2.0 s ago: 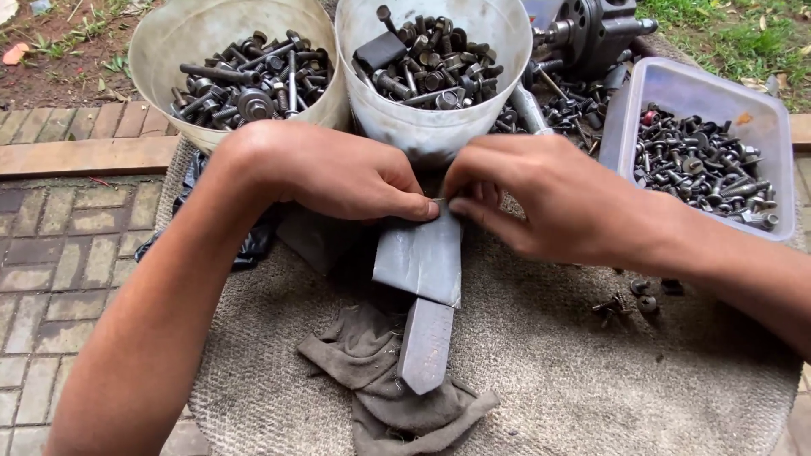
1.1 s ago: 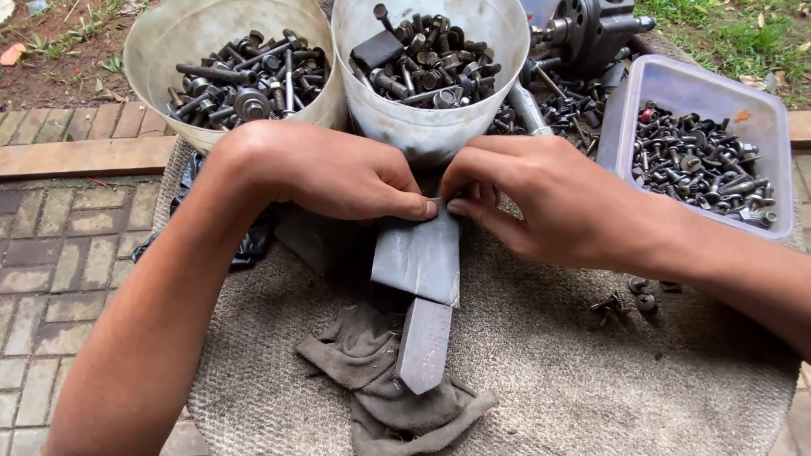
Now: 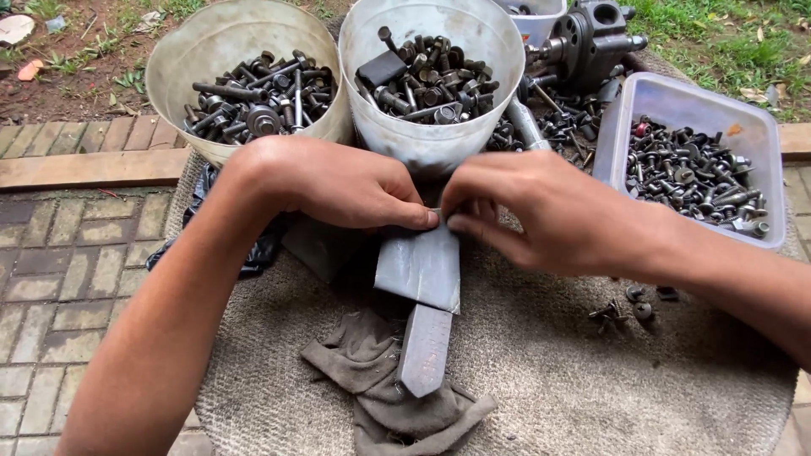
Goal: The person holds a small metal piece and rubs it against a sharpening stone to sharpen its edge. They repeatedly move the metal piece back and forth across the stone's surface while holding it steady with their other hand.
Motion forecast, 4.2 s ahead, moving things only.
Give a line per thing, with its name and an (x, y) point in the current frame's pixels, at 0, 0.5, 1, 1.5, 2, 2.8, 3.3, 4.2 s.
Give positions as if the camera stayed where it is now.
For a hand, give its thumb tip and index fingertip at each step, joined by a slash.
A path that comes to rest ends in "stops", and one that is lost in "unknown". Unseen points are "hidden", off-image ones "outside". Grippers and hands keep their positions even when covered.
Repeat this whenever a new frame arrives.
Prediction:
small flat-headed metal pin: hidden hidden (464, 187) (465, 203) (464, 211) (462, 214) (460, 208) (448, 217)
right hand: (456, 229)/(447, 212) (461, 226)/(448, 211) (470, 201)/(461, 178) (479, 202)/(464, 185) (476, 200)/(458, 213) (476, 209)/(460, 225) (466, 210)/(460, 203) (463, 221)/(441, 217)

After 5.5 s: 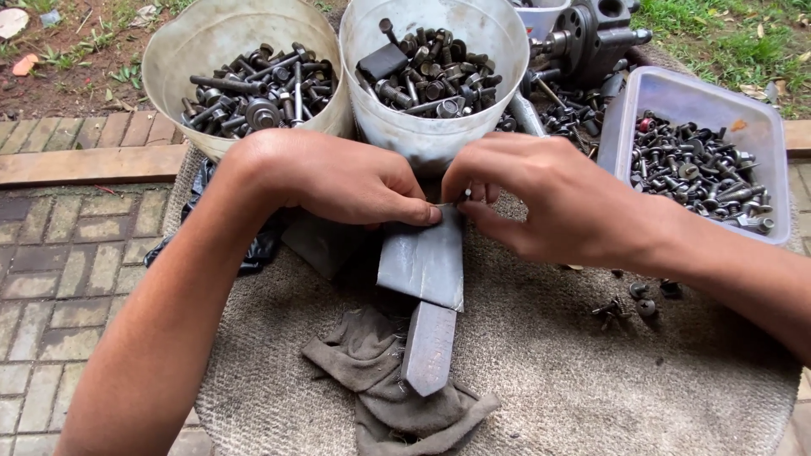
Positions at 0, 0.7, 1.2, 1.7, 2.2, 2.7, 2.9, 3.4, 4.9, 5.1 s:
left hand: (443, 219)/(377, 218) (443, 219)/(379, 220) (442, 218)/(381, 223) (443, 218)/(378, 216) (442, 218)/(374, 222) (444, 221)/(388, 242) (443, 221)/(394, 248) (445, 223)/(389, 244) (443, 231)/(377, 231) (439, 231)/(379, 237)
right hand: (464, 214)/(451, 196) (468, 206)/(461, 185) (457, 212)/(454, 198) (467, 224)/(446, 223) (469, 222)/(451, 215) (544, 181)/(559, 148) (578, 249)/(623, 255) (582, 305)/(621, 320) (448, 241)/(444, 228) (443, 298)/(437, 283)

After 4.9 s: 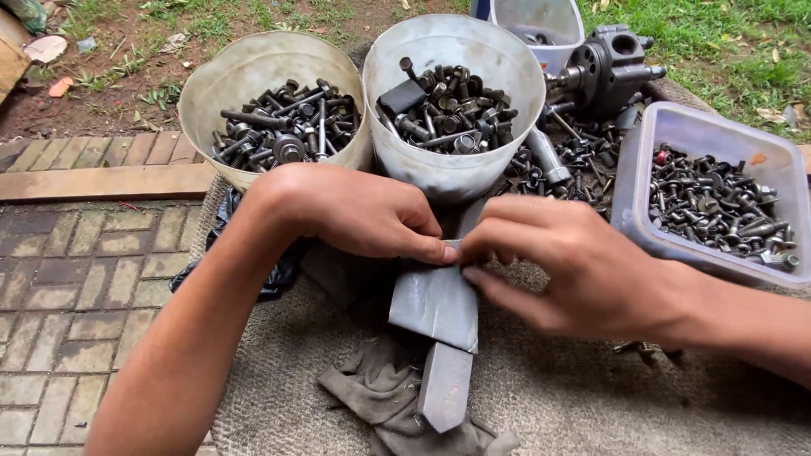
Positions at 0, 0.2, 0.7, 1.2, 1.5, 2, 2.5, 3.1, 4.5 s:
left hand: (459, 262)/(394, 261) (456, 262)/(397, 266) (456, 256)/(403, 266) (455, 255)/(405, 271) (455, 254)/(401, 267) (455, 254)/(412, 269) (458, 253)/(400, 260) (461, 257)/(402, 259) (458, 253)/(406, 268)
right hand: (465, 274)/(462, 261) (461, 333)/(455, 317) (470, 278)/(467, 268) (461, 296)/(466, 290) (467, 273)/(469, 264) (464, 295)/(466, 286) (475, 271)/(466, 261) (473, 258)/(472, 248) (469, 272)/(465, 262)

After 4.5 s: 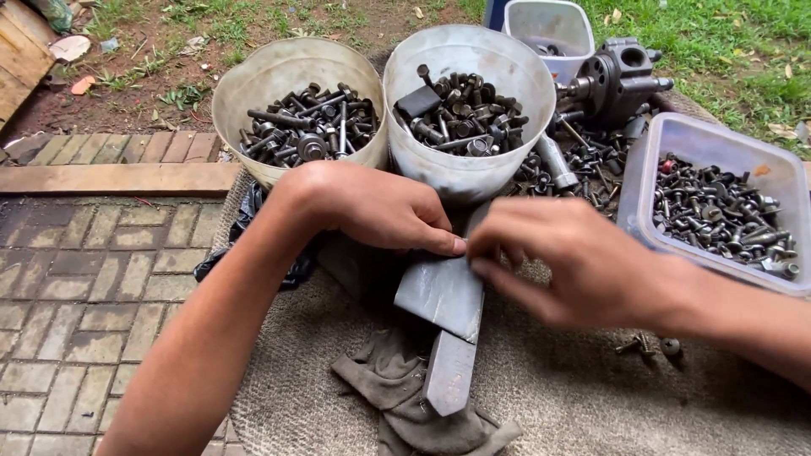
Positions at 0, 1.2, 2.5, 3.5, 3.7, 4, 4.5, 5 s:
folded gray sandpaper: (441, 290) (414, 290) (455, 317) (449, 322) (453, 321) (452, 320) (454, 319) (446, 315)
long gray sharpening stone: (450, 367) (450, 367) (433, 402) (442, 379) (448, 382) (449, 382) (451, 382) (444, 378)
left hand: (465, 251)/(414, 264) (464, 250)/(418, 264) (461, 268)/(403, 275) (445, 288)/(411, 286) (443, 296)/(412, 283) (444, 288)/(416, 283) stops
right hand: (474, 268)/(471, 258) (436, 341)/(442, 333) (478, 260)/(489, 256) (458, 287)/(453, 276) (458, 279)/(448, 268) (456, 282)/(442, 267) (457, 278)/(443, 271) (460, 286)/(448, 274)

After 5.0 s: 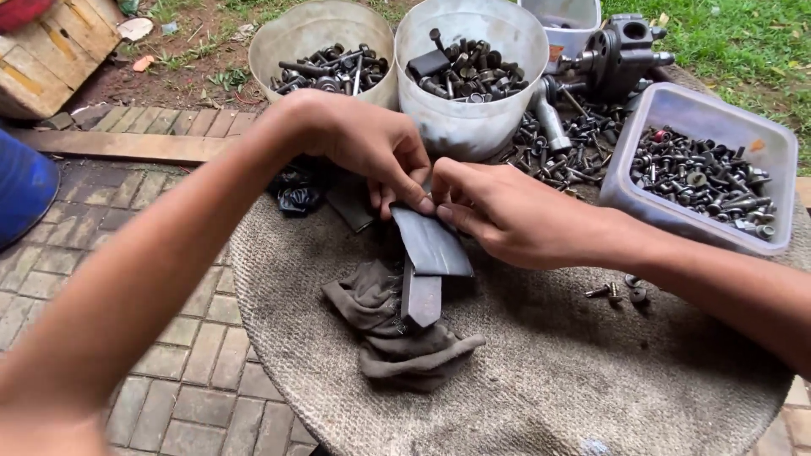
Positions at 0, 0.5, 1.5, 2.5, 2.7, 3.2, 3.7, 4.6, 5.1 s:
folded gray sandpaper: (431, 241) (436, 247) (424, 219) (412, 192) (411, 197) (403, 231) (403, 229) (408, 224) (411, 232)
long gray sharpening stone: (422, 293) (426, 290) (409, 240) (420, 139) (408, 219) (402, 254) (408, 249) (418, 239) (413, 252)
left hand: (430, 214)/(408, 211) (429, 202)/(399, 202) (420, 204)/(434, 183) (390, 206)/(426, 178) (384, 223)/(423, 176) (390, 229)/(423, 190) (383, 207)/(383, 194) (376, 192)/(422, 184) (401, 217)/(428, 190)
right hand: (442, 211)/(434, 202) (445, 211)/(441, 208) (441, 203)/(444, 208) (431, 198)/(432, 202) (428, 208)/(431, 205) (400, 207)/(421, 210) (398, 158)/(392, 187) (482, 228)/(473, 219) (434, 218)/(428, 218)

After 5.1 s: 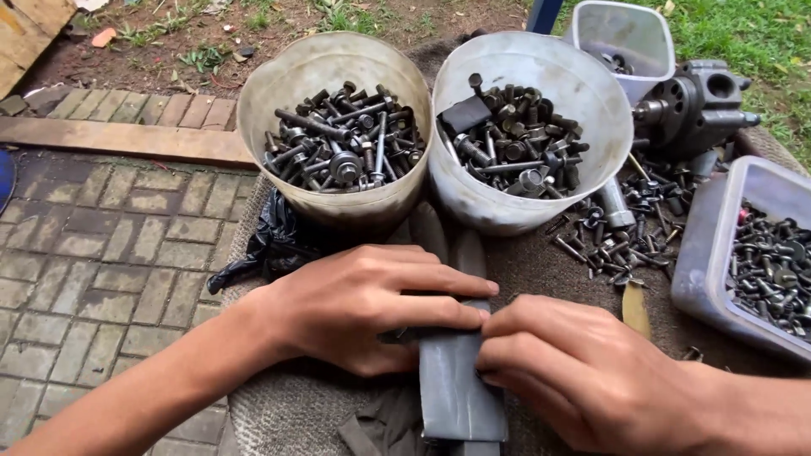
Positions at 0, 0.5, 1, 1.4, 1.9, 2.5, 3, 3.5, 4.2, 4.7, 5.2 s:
left hand: (443, 345)/(482, 321) (445, 317)/(478, 310) (435, 303)/(476, 313) (438, 312)/(474, 314) (438, 299)/(468, 315) (442, 313)/(478, 317) (442, 312)/(475, 313) (440, 304)/(476, 313) stops
right hand: (498, 379)/(483, 362) (492, 355)/(488, 341) (488, 356)/(491, 343) (500, 375)/(478, 359) (487, 333)/(489, 324) (488, 359)/(486, 349) (489, 338)/(480, 325) (492, 380)/(488, 368) (486, 385)/(486, 373) (491, 353)/(482, 333) (488, 360)/(485, 346)

